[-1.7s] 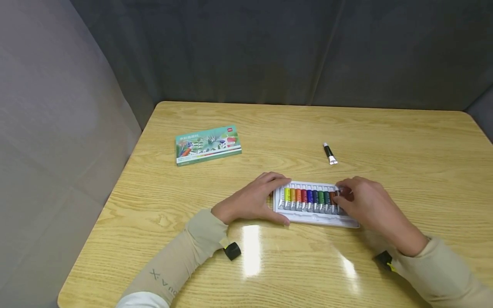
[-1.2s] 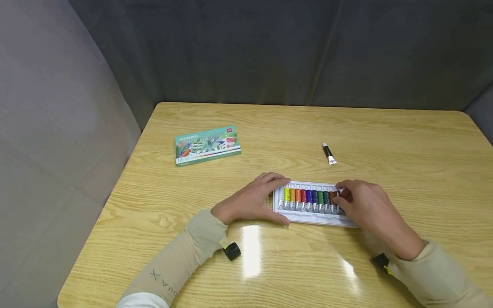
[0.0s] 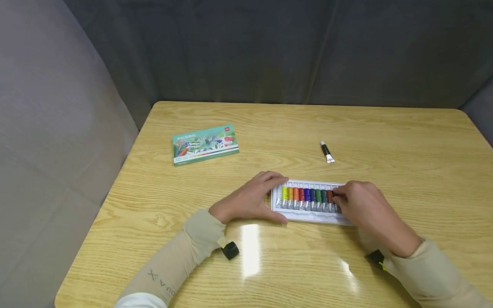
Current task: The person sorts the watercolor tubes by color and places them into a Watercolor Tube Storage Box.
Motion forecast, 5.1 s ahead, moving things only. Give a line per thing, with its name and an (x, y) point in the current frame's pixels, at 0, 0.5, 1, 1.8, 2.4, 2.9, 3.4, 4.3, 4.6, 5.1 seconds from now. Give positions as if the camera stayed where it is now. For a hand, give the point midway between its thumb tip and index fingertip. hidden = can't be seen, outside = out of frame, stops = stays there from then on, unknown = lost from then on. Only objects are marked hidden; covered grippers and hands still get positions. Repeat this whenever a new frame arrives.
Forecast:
black watercolor tube: (327, 151) (327, 151) (327, 151) (327, 151) (327, 151) (325, 151) (324, 151) (330, 155) (335, 157) (339, 161)
right hand: (338, 194) (338, 194) (335, 189) (339, 148) (336, 145) (331, 147) (325, 148) (327, 152) (332, 153) (336, 156)

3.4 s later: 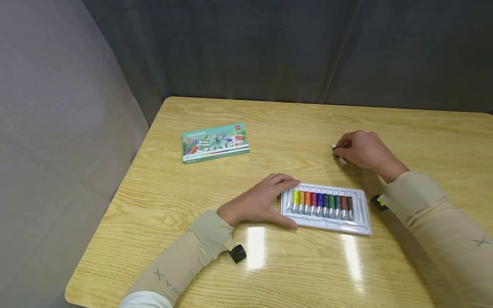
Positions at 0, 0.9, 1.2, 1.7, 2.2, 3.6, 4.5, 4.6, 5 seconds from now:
black watercolor tube: (339, 155) (345, 159) (351, 161) (355, 166) (359, 174) (355, 200) (358, 207) stops
right hand: (340, 151) (342, 155) (347, 156) (351, 160) (354, 167) (352, 193) (357, 198) stops

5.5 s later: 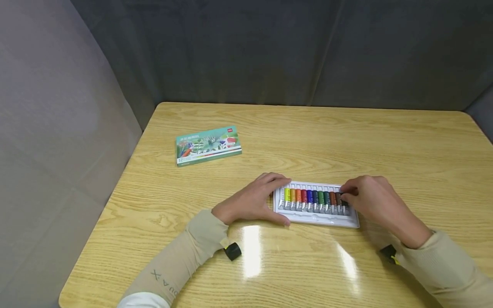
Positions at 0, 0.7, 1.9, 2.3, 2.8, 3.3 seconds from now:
right hand: (345, 194) (343, 187) (329, 203) stops

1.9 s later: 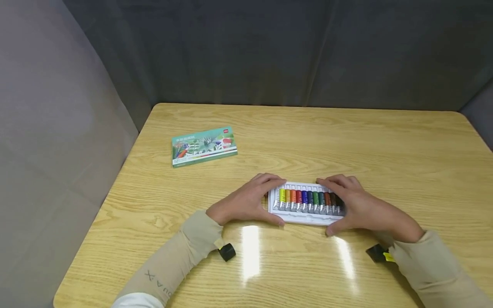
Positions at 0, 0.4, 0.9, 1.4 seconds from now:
left hand: (292, 200) (291, 200) (290, 194) (268, 168)

